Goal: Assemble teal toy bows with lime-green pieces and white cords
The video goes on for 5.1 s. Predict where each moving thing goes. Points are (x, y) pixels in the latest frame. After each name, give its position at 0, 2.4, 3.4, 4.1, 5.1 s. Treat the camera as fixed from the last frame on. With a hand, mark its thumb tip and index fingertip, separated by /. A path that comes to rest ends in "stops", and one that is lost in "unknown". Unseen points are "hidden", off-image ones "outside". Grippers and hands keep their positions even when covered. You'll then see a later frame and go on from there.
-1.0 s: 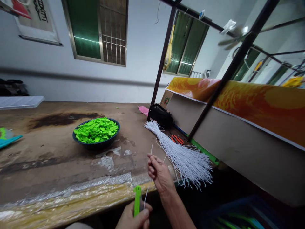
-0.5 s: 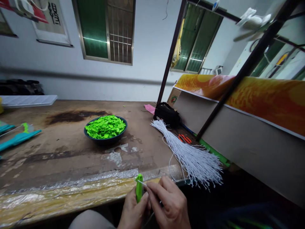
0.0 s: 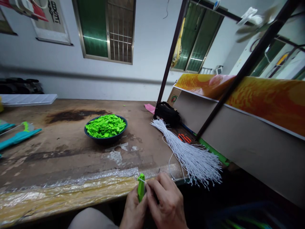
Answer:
white cord: (144, 182) hidden hidden hidden outside

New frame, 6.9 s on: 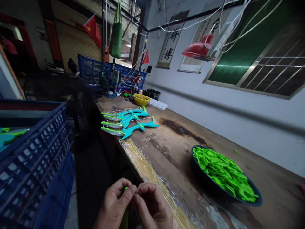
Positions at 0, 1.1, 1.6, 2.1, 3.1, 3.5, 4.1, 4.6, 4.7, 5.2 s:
teal toy bow with lime-green limbs: (125, 218) (130, 217) (131, 221) (127, 223) (132, 219) (131, 223) (134, 222) (132, 225) (134, 226) (131, 228)
white cord: (135, 207) (137, 196) (143, 202) (139, 197) (142, 194) (141, 197) (145, 196) (145, 199) stops
left hand: (134, 185)/(132, 193) (138, 199)/(137, 198) (139, 197)/(139, 195) (137, 191)/(136, 204) (143, 194)/(141, 199) (139, 197)/(138, 200) (144, 195)/(141, 204) (142, 197)/(137, 207) (143, 198)/(138, 208) (142, 197)/(139, 205)
right hand: (137, 195)/(138, 194) (143, 195)/(141, 199) (156, 196)/(155, 197) (147, 198)/(141, 203) (143, 196)/(145, 199) (142, 202)/(143, 204) (149, 197)/(146, 203) (152, 198)/(145, 204) (150, 201)/(144, 204) (149, 195)/(146, 197)

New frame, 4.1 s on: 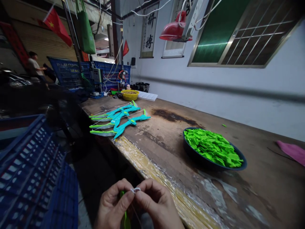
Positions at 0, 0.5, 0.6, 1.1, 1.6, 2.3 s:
teal toy bow with lime-green limbs: (125, 218) (124, 221) (124, 222) (124, 224) stops
left hand: (133, 189)/(133, 198) (131, 192)/(129, 202) (131, 193)/(129, 203) (132, 192)/(132, 200) (131, 193)/(129, 204) (131, 190)/(131, 202)
right hand: (136, 191)/(137, 196) (141, 191)/(135, 198) (139, 193)/(133, 198) (138, 188)/(137, 191) (139, 197)/(133, 199) (144, 195)/(139, 202)

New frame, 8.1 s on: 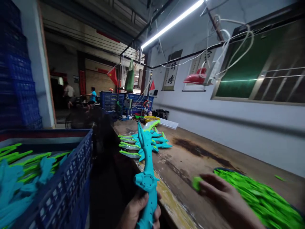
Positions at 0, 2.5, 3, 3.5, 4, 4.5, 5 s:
teal toy bow with lime-green limbs: (148, 181) (173, 221) (156, 194) (145, 176) (168, 196) (175, 213) (180, 214)
small lime-green plastic piece: (196, 184) (171, 228) hidden hidden hidden hidden hidden
small lime-green plastic piece: hidden hidden hidden (233, 178) (177, 211) (182, 224) outside
right hand: (193, 183)/(192, 178) outside/(175, 219) (236, 187)/(238, 190) (234, 173)/(232, 175) (181, 215)/(181, 216) (190, 224)/(193, 228) outside/(194, 222)

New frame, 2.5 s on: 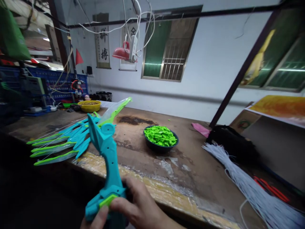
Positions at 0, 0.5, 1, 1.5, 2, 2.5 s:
teal toy bow with lime-green limbs: (110, 194) (92, 183) (78, 175) (103, 178) (108, 187) (113, 185)
small lime-green plastic piece: hidden hidden (151, 131) (108, 186) (114, 192) (126, 186)
right hand: (111, 202)/(113, 190) (155, 135)/(156, 136) (151, 128)/(151, 129) (111, 187)/(112, 187) (121, 185)/(121, 188) (128, 189)/(121, 183)

